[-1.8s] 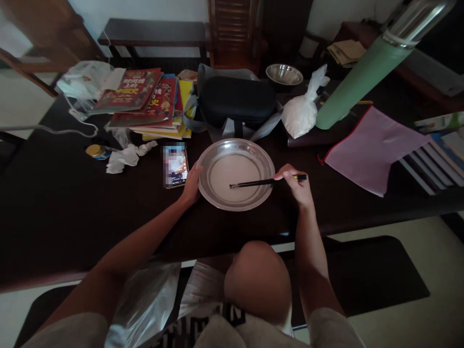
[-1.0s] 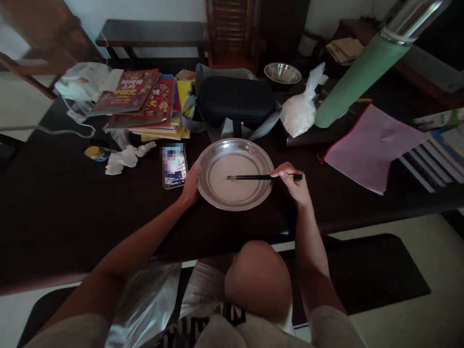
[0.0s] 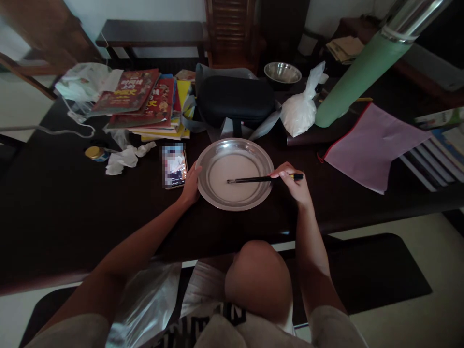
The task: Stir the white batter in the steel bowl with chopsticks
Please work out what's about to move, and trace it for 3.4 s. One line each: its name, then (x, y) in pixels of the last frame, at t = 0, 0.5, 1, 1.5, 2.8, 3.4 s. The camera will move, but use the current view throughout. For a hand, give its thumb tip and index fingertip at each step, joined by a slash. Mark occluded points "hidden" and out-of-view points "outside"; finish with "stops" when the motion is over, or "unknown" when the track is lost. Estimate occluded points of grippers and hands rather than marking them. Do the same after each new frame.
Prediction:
pair of black chopsticks: (265, 179) (274, 178) (266, 181) (270, 175) (261, 181) (271, 182)

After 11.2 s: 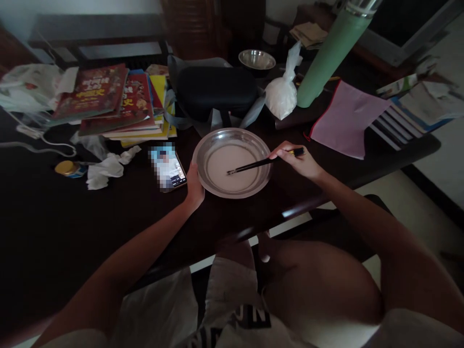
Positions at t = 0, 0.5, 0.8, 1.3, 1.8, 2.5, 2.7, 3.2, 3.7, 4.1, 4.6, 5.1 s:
pair of black chopsticks: (265, 161) (258, 158) (259, 159) (255, 146) (260, 145) (264, 143) (256, 150) (264, 143) (258, 152) (257, 150) (262, 146) (265, 152)
left hand: (197, 159)/(203, 162) (199, 160)/(207, 160) (196, 161)/(205, 161) (191, 171)/(201, 175) (202, 181)/(203, 174) (199, 177)/(202, 177) (199, 177)/(203, 174) (200, 176)/(197, 169) (197, 176)/(191, 169) (199, 176)/(193, 169) (210, 179)/(201, 168) (208, 181)/(201, 172)
right hand: (276, 152)/(270, 160) (271, 145)/(266, 157) (270, 142)/(266, 156) (267, 131)/(263, 146) (265, 126)/(263, 143) (271, 126)/(265, 142) (267, 134)/(260, 146) (272, 126)/(265, 141) (269, 133)/(261, 145) (267, 133)/(261, 144) (273, 132)/(266, 145) (277, 132)/(271, 149)

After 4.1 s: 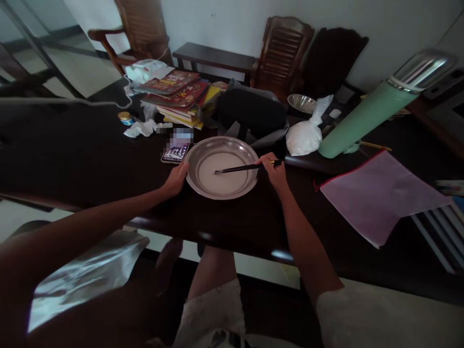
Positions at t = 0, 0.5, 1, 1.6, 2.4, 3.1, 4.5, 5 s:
pair of black chopsticks: (248, 167) (254, 166) (252, 172) (259, 168) (256, 172) (255, 172) (254, 173) (252, 168)
right hand: (262, 156)/(256, 165) (267, 158)/(260, 168) (270, 158)/(260, 173) (275, 156)/(266, 168) (273, 157)/(264, 170) (272, 158)/(263, 170) (270, 158)/(263, 171) (267, 159)/(261, 170)

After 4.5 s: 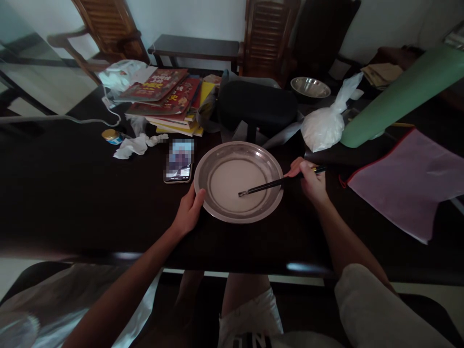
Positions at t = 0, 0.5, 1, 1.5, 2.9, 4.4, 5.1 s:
right hand: (302, 162)/(290, 177) (296, 163)/(287, 176) (304, 162)/(291, 178) (293, 165)/(284, 165) (294, 163)/(285, 169) (301, 160)/(289, 168) (303, 160)/(289, 169)

